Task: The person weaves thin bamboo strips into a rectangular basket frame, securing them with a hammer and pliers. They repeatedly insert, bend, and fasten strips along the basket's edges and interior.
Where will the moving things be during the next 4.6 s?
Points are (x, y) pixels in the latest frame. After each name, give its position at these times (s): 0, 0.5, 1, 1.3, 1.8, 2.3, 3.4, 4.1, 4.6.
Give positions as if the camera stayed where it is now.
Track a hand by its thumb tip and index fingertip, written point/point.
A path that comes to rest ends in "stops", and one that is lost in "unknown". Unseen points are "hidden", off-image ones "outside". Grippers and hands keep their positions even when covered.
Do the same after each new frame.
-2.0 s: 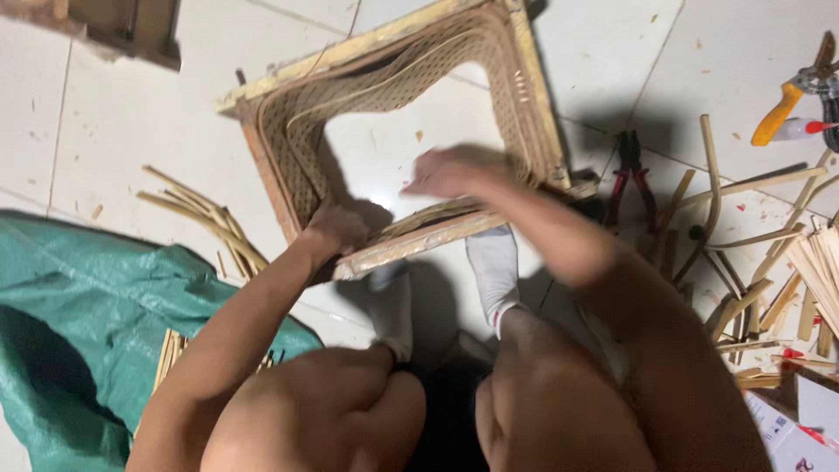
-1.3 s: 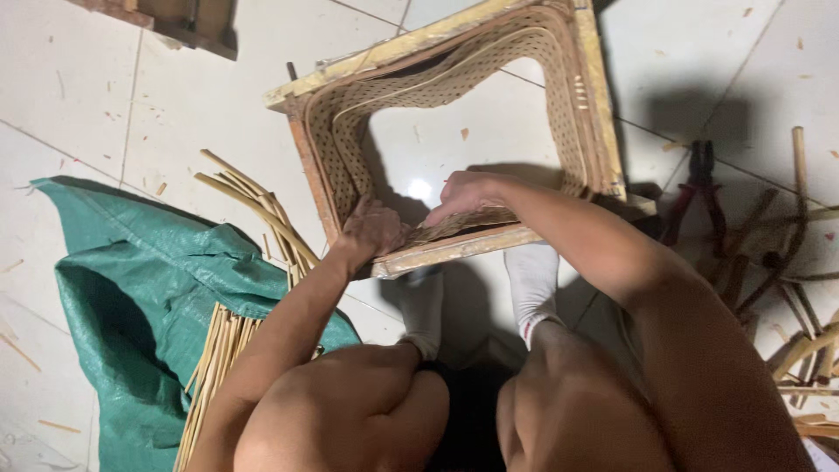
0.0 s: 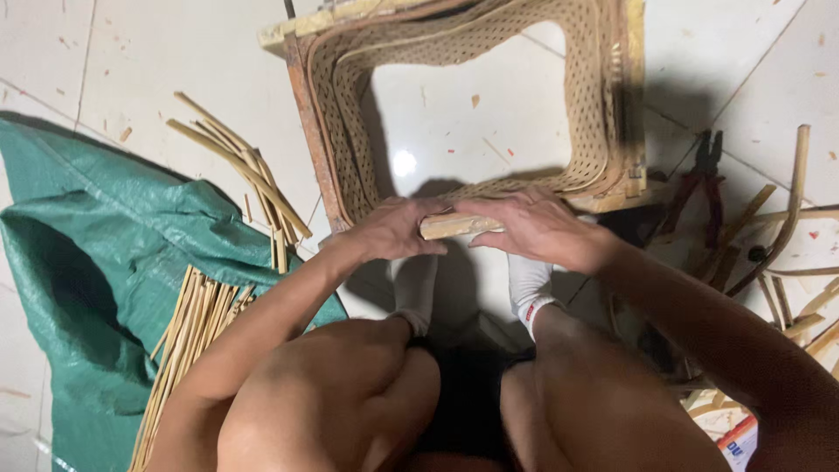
left hand: (446, 257)/(454, 216) (452, 206)/(464, 156) (406, 76)/(424, 47) (472, 40)/outside (467, 3)/outside (446, 263)/(433, 209) (410, 255)/(395, 198) (353, 235)/(341, 218) (361, 229)/(349, 217)
right hand: (481, 251)/(462, 209) (505, 104)/(521, 63) (511, 85)/(561, 26) (500, 22)/outside outside (460, 262)/(444, 194) (802, 283)/(814, 266) (680, 363)/(684, 352) (644, 389)/(654, 380)

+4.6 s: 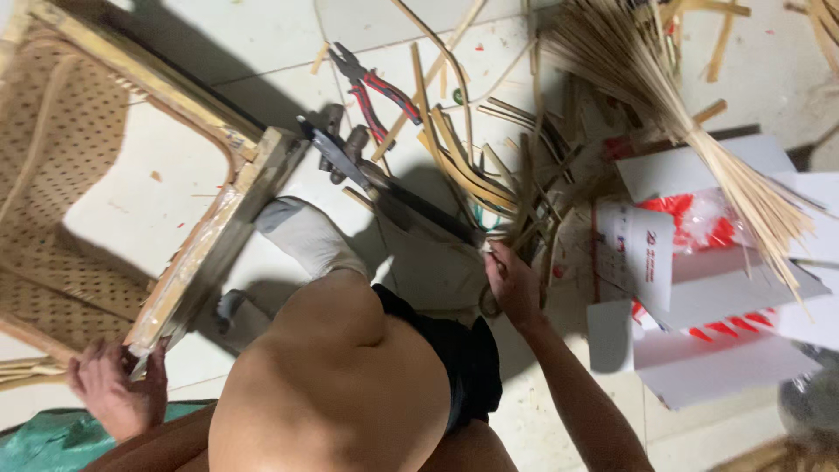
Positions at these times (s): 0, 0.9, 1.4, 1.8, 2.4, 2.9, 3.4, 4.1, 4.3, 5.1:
dark-bladed knife with long wooden handle: hidden (420, 241) (378, 146) (34, 105) outside outside outside outside outside outside
left hand: (152, 351)/(124, 354) (133, 359)/(93, 350) (103, 378)/(39, 359) outside outside outside outside outside outside (20, 91)/outside
right hand: (487, 262)/(492, 247) (386, 203)/(388, 186) (373, 166)/(373, 146) (40, 114)/(38, 108) outside outside outside outside outside outside

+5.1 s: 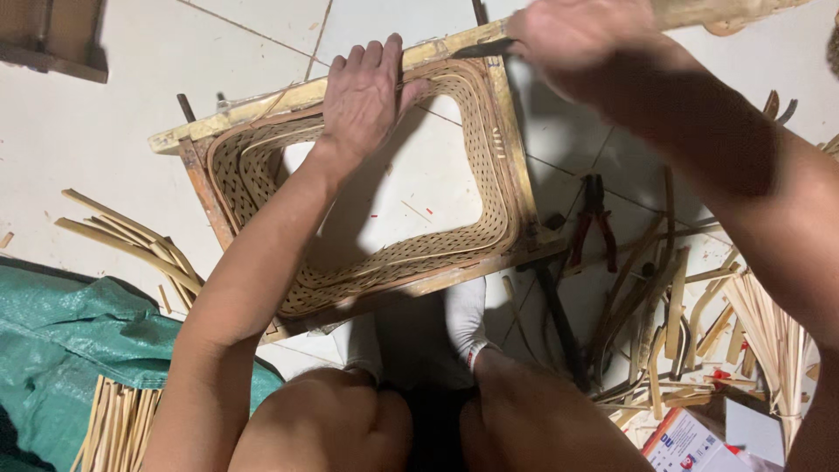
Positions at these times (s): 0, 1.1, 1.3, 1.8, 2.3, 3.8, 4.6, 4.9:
dark-bladed knife with long wooden handle: (577, 33) (571, 6) (620, 131) (545, 202) (583, 261) hidden (611, 256) (591, 229)
left hand: (426, 90)/(388, 39) (419, 91)/(387, 70) (410, 92)/(380, 70) (394, 282)/(382, 244) (347, 298)/(362, 278) (256, 244)/(222, 219) (240, 254)/(174, 230) (252, 245)/(195, 215)
right hand: (515, 35)/(532, 38) (595, 35)/(605, 26) (623, 165)/(616, 115) (545, 206)/(538, 184) (568, 263)/(584, 228) (397, 307)/(382, 270) (618, 225)/(635, 217) (634, 255)/(642, 244)

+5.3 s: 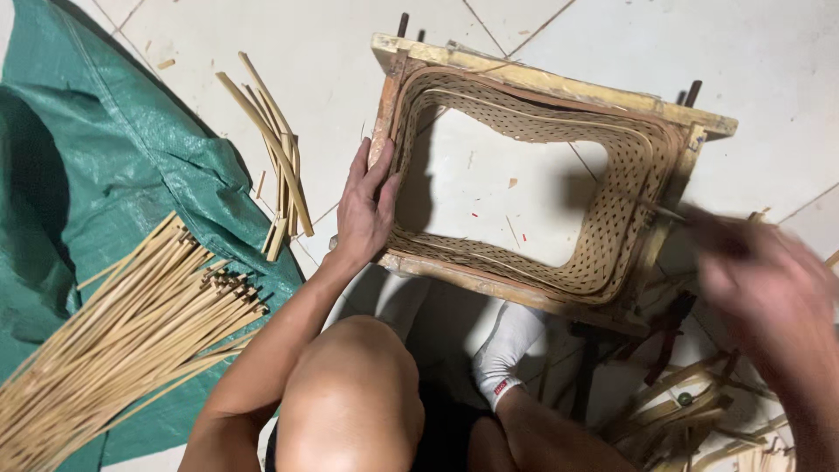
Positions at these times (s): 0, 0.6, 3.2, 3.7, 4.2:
dark-bladed knife with long wooden handle: (721, 236) (467, 38) hidden hidden hidden
left hand: (395, 178)/(390, 139) (389, 175)/(386, 140) (400, 137)/(379, 130) stops
right hand: (707, 266)/(713, 233) (428, 85)/(444, 78) unknown

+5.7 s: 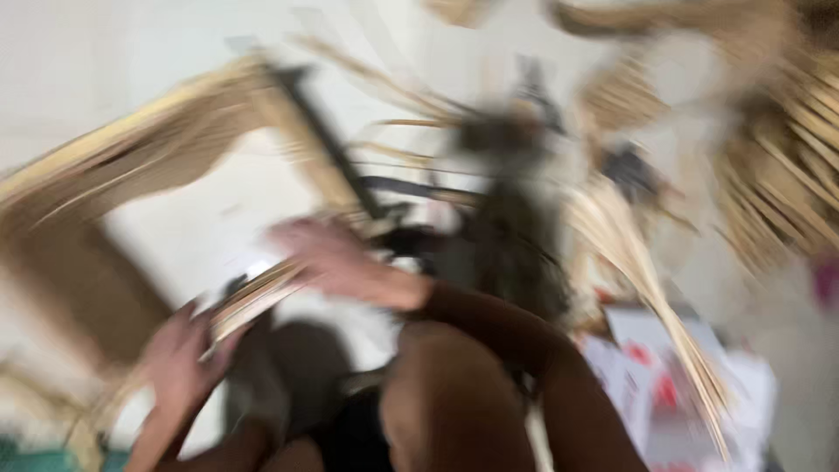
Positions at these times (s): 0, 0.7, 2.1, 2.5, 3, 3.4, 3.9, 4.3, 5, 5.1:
left hand: (239, 319)/(217, 295) (207, 421)/(212, 424) (239, 380)/(211, 356) (233, 379)/(207, 360) (177, 433)/(139, 419) (179, 430)/(146, 418) (179, 431)/(152, 411) (177, 429)/(150, 408) (196, 410)/(144, 405) (200, 406)/(149, 402)
right hand: (292, 284)/(272, 237) (238, 252)/(213, 223) (267, 356)/(240, 334) (262, 360)/(232, 340) (252, 373)/(204, 337) (241, 384)/(205, 359) (235, 382)/(206, 360) (231, 380)/(204, 357) (207, 300)/(175, 257) (195, 244)/(191, 218)

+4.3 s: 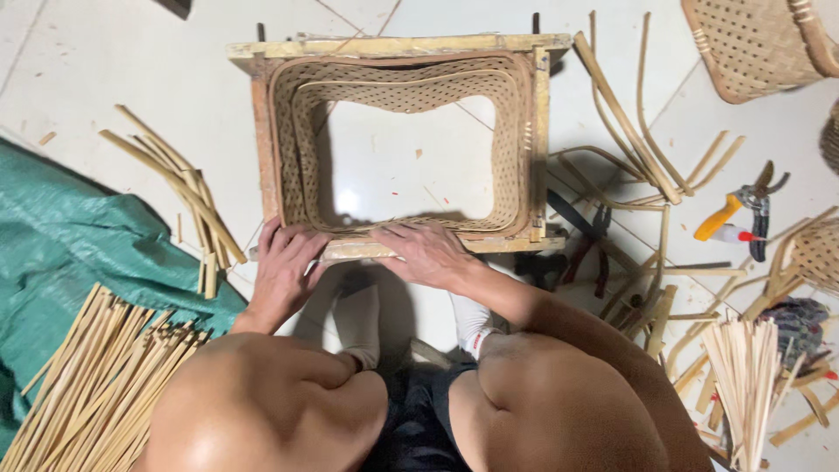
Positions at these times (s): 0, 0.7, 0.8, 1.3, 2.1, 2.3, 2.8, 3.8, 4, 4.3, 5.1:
rounded rectangular bamboo hoop: hidden hidden outside outside outside outside (423, 113) (415, 112) (421, 112) (431, 117) (410, 120)
left hand: (324, 266)/(326, 236) (344, 263)/(324, 231) (345, 263)/(326, 231) (356, 263)/(334, 242) (344, 277)/(317, 230) (316, 251)/(254, 188) (356, 242)/(343, 228) (347, 263)/(330, 222) (349, 262)/(329, 225) (342, 263)/(330, 223) (338, 253)/(319, 229)
right hand: (383, 261)/(377, 230) (434, 189)/(438, 142) (460, 142)/(468, 123) (428, 1)/outside outside/(410, 6) (417, 13)/(418, 18) (394, 47)/(399, 11) (468, 221)/(466, 206) (544, 145)/(566, 124) (564, 141)/(581, 149) (546, 100)/(557, 101)

